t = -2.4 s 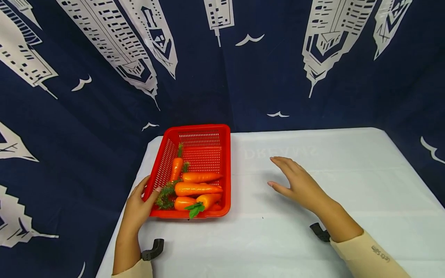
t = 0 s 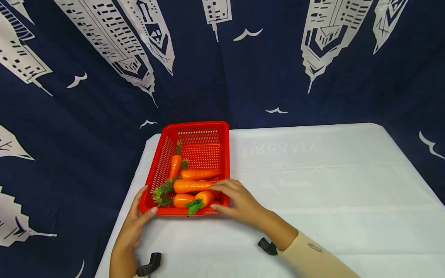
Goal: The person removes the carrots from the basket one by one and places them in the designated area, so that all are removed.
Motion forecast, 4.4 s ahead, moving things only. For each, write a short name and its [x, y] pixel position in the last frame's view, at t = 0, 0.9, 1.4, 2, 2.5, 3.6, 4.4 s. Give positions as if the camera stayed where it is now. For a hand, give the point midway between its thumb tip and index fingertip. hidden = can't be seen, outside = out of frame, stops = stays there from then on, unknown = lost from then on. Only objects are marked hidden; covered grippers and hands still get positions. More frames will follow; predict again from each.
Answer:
orange toy carrot with broad leaves: [205, 198] [205, 198] [205, 198] [210, 191] [217, 185] [244, 167] [255, 171]
right hand: [215, 199] [207, 199] [207, 200] [212, 191] [222, 180] [257, 155] [264, 155]

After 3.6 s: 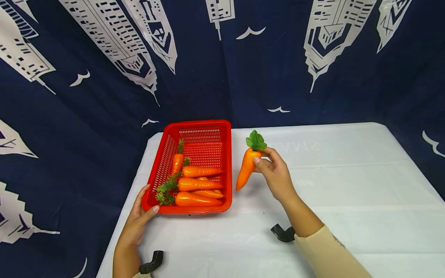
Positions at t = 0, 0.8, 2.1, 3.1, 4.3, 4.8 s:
orange toy carrot with broad leaves: [247, 166] [257, 169] [264, 175] stops
right hand: [259, 154] [266, 154] [269, 164] [272, 160] [252, 163] [241, 169]

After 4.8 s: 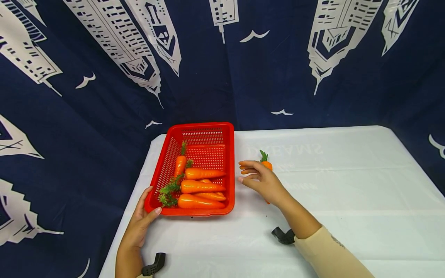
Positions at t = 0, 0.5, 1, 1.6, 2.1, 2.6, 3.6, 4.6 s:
right hand: [243, 172] [233, 175] [222, 179] [210, 183] [203, 183] [199, 185] [198, 188] [197, 184]

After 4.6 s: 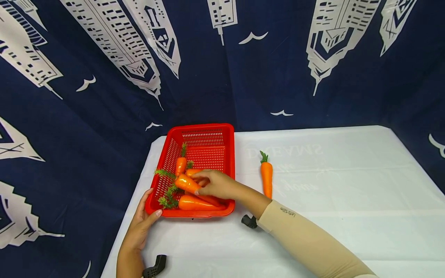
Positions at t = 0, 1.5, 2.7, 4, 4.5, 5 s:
orange toy carrot with feathery top: [193, 187] [210, 169] [231, 164] [266, 170] [275, 174] [279, 179]
right hand: [197, 185] [216, 167] [238, 160] [274, 163] [284, 166] [288, 170]

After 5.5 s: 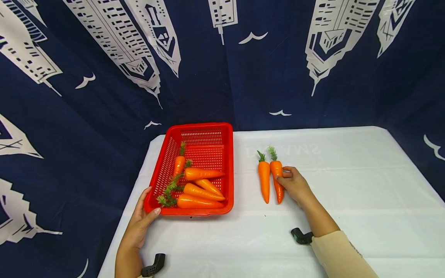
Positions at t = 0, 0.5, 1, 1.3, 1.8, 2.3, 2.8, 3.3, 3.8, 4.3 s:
right hand: [284, 172] [284, 172] [284, 166] [283, 163] [277, 161] [267, 162] [254, 165] [242, 167] [229, 169] [223, 169]

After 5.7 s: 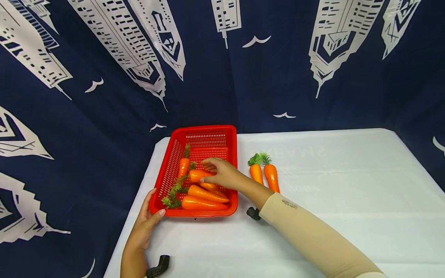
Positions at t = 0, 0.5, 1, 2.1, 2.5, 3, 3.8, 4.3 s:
orange toy carrot with feathery top: [204, 176] [205, 180] [206, 183] [208, 179] [207, 170] [213, 165] [230, 157] [246, 154]
right hand: [205, 172] [201, 172] [201, 184] [201, 175] [204, 164] [214, 156] [237, 145] [256, 140]

